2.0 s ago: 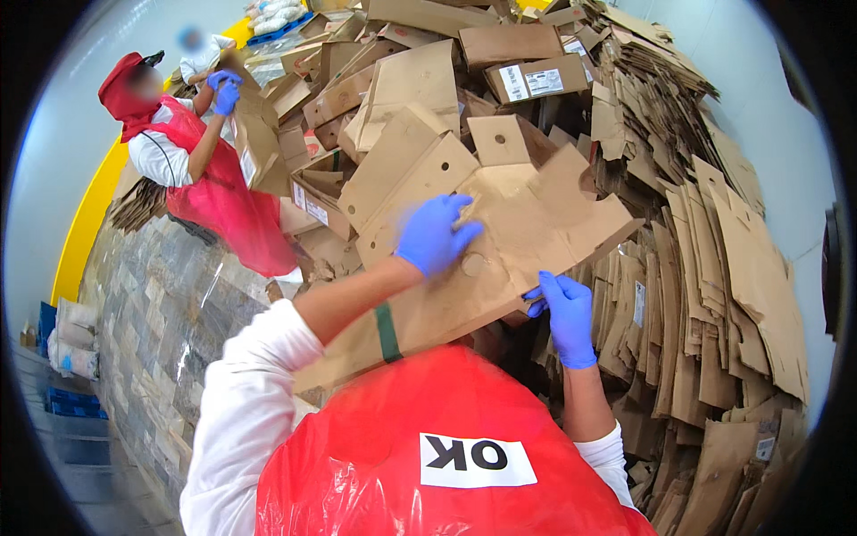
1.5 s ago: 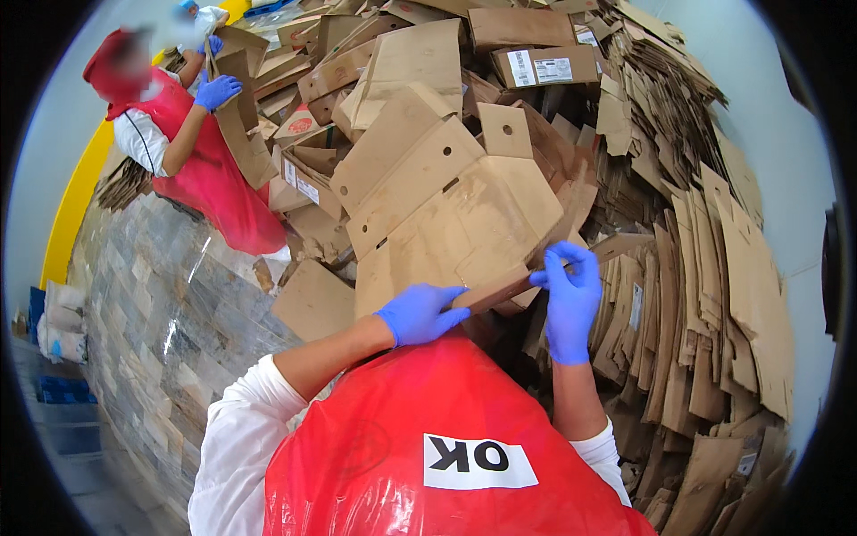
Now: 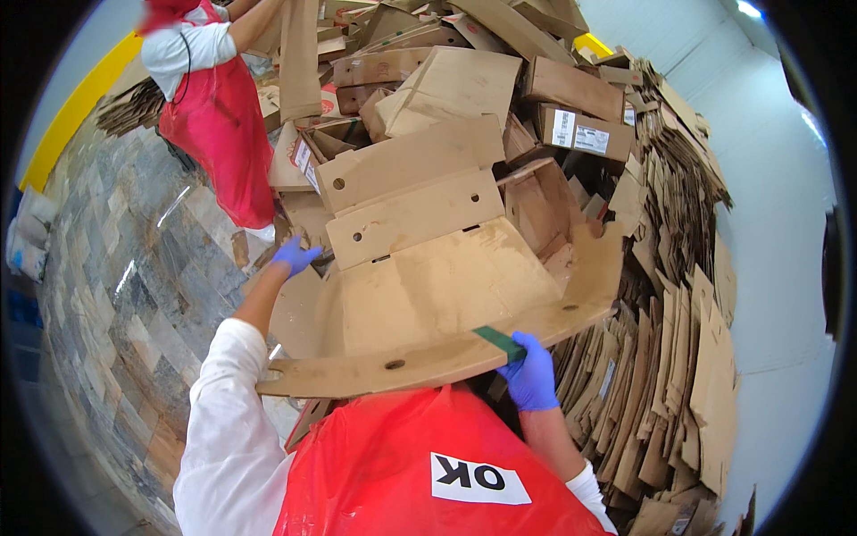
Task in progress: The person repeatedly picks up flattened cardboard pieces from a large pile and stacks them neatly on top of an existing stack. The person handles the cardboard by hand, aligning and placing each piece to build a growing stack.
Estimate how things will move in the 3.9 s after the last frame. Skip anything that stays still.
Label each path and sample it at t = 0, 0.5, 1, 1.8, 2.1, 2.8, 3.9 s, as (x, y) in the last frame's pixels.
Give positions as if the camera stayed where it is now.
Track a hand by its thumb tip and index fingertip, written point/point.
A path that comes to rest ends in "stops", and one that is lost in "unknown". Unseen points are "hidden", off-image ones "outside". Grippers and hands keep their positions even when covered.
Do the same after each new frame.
cardboard box with green tape: (435, 284) (435, 290) (423, 306) (451, 239) (559, 161) (746, 322) (721, 384)
left hand: (319, 251)/(298, 238) (356, 165)/(345, 135) (374, 232)/(368, 204) (366, 138)/(357, 131) (463, 34)/(447, 33) (772, 203)/(762, 180) (668, 359)/(678, 337)
right hand: (519, 334)/(512, 330) (509, 352)/(507, 348) (498, 355)/(494, 353) (497, 322)/(501, 311) (638, 280)/(647, 271) (765, 435)/(763, 431) (688, 488)/(682, 492)

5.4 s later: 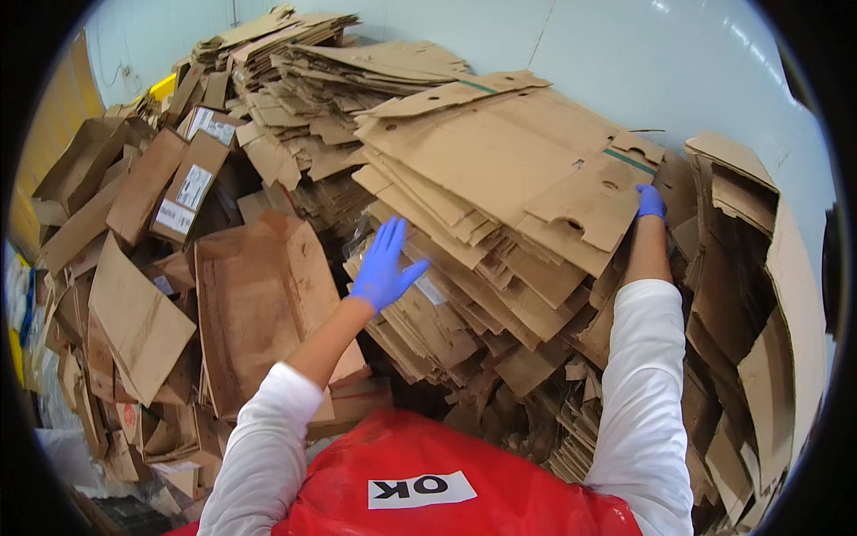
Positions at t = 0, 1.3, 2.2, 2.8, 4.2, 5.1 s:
cardboard box with green tape: (502, 154) (471, 169) stops
stained reddish-brown cardboard box: (261, 308) (261, 308) (265, 334) (246, 333) (210, 281) (266, 363)
left hand: (422, 266)/(399, 224) (235, 444)/(228, 444) (212, 386)/(210, 392) (187, 385)/(186, 388) (243, 431)/(211, 430) (245, 435)/(253, 439)
right hand: (633, 183)/(635, 190) (630, 162)/(637, 153) (591, 196)/(595, 193) (582, 200)/(599, 194) (139, 209)/(137, 200) (313, 420)/(303, 424)

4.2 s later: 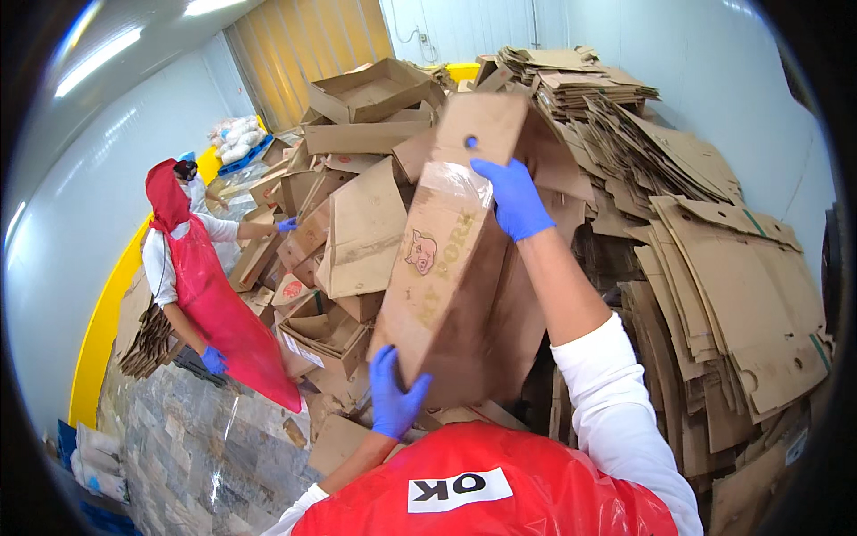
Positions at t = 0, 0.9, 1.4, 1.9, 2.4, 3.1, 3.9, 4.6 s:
stained reddish-brown cardboard box: (482, 255) (457, 345) (452, 332) (449, 339) (492, 341) (503, 355) (492, 364) (480, 360)
left hand: (423, 376)/(398, 355) (397, 380)/(398, 388) (393, 369)/(400, 365) (404, 365)/(393, 373) (482, 387)/(478, 372) (502, 414)/(524, 407) (423, 396)/(422, 389) (297, 417)/(301, 423)
right hand: (473, 162)/(469, 153) (467, 413)/(456, 410) (413, 385)/(433, 392) (527, 320)/(524, 323) (629, 354)/(623, 339) (566, 389)/(575, 379) (552, 385)/(562, 403) (577, 389)/(579, 412)

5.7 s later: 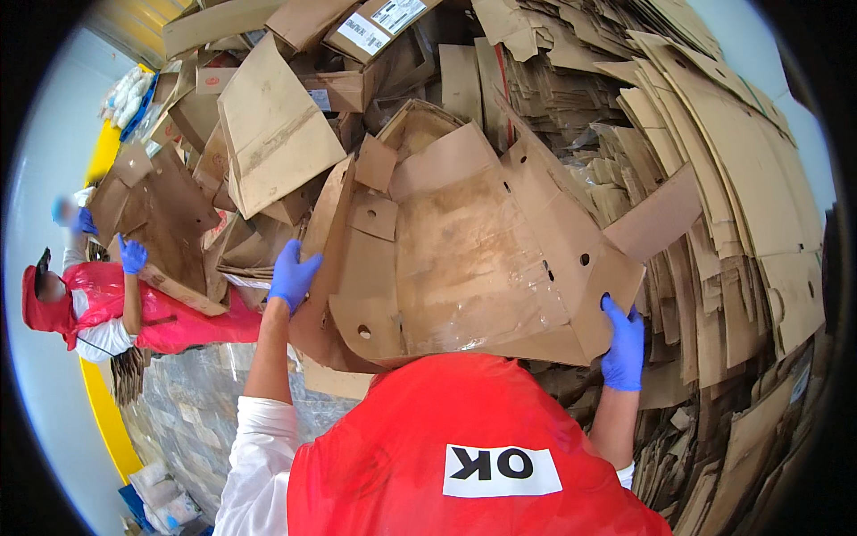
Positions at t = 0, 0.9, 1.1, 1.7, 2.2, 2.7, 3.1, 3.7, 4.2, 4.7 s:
stained reddish-brown cardboard box: (462, 261) (413, 269) (406, 306) (412, 253) (434, 245) (433, 230) (429, 228) (475, 208) (500, 111) (722, 39)
left hand: (319, 255)/(308, 247) (205, 123)/(203, 129) (102, 174)/(109, 171) (372, 327)/(359, 290) (231, 288)/(236, 279) (345, 313)/(361, 316) (354, 313)/(358, 314) (397, 306)/(397, 297) (352, 210)/(358, 197) outside
right hand: (610, 299)/(610, 289) (714, 55)/(716, 35) unknown

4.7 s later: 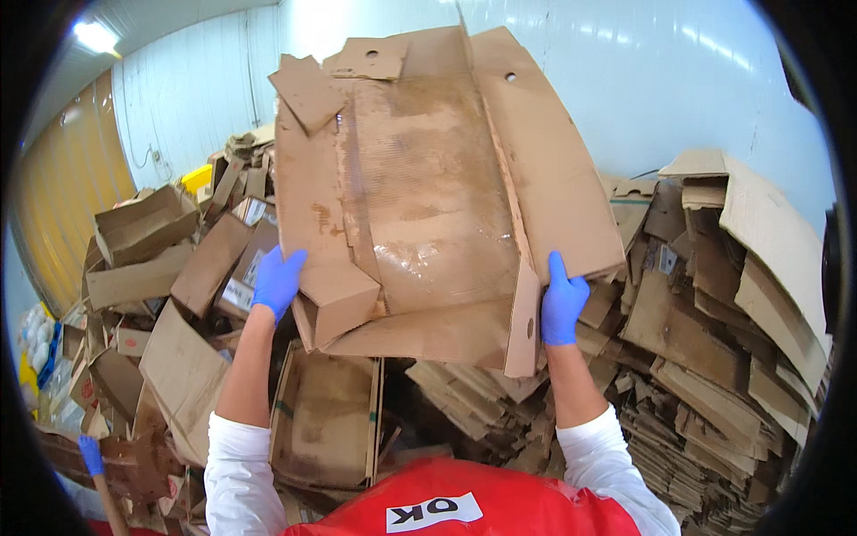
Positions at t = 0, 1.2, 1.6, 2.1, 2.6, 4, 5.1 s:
stained reddish-brown cardboard box: (428, 194) (562, 194) (554, 188) (555, 188) (557, 203) (546, 201) (541, 207)
left hand: (301, 255)/(301, 248) (506, 203)/(501, 192) (497, 219)/(501, 200) (487, 182)/(491, 166) (471, 174)/(464, 164) (409, 200)/(428, 203) (432, 229)/(445, 234)
right hand: (557, 256)/(554, 251) (611, 226)/(610, 227) (585, 228)/(603, 218) (573, 256)/(581, 239) (569, 303)/(575, 294) (600, 294)/(594, 292) (613, 253)/(614, 241)

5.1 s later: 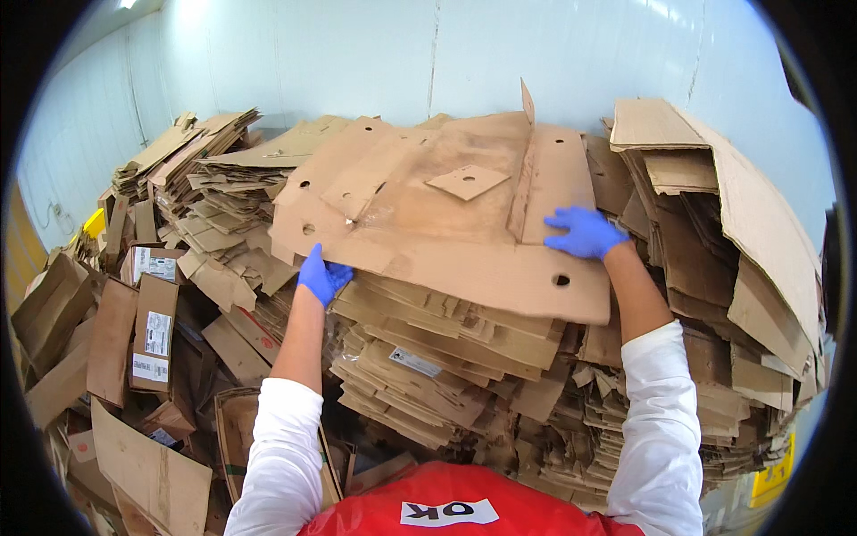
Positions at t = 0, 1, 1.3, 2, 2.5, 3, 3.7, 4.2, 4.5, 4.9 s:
stained reddish-brown cardboard box: (449, 194) (445, 171) (447, 171) (442, 171) (444, 165) (449, 167) (420, 194) (398, 213) (422, 217) (441, 221)
left hand: (320, 244)/(337, 245) (428, 237)/(424, 212) (354, 224)/(358, 206) (275, 245)/(285, 251) (306, 215)/(307, 184) (293, 194)/(305, 176) (270, 267)/(276, 250) (339, 373)/(337, 357) (520, 365)/(516, 318) (328, 254)/(294, 239)
right hand: (551, 241)/(549, 223) (547, 252)/(544, 223) (550, 241)/(546, 223) (573, 213)/(568, 204) (574, 217)/(567, 206) (568, 219)/(566, 206) (504, 236)/(501, 253) (491, 193)/(496, 184) (558, 145)/(548, 149) (565, 195)/(570, 187)

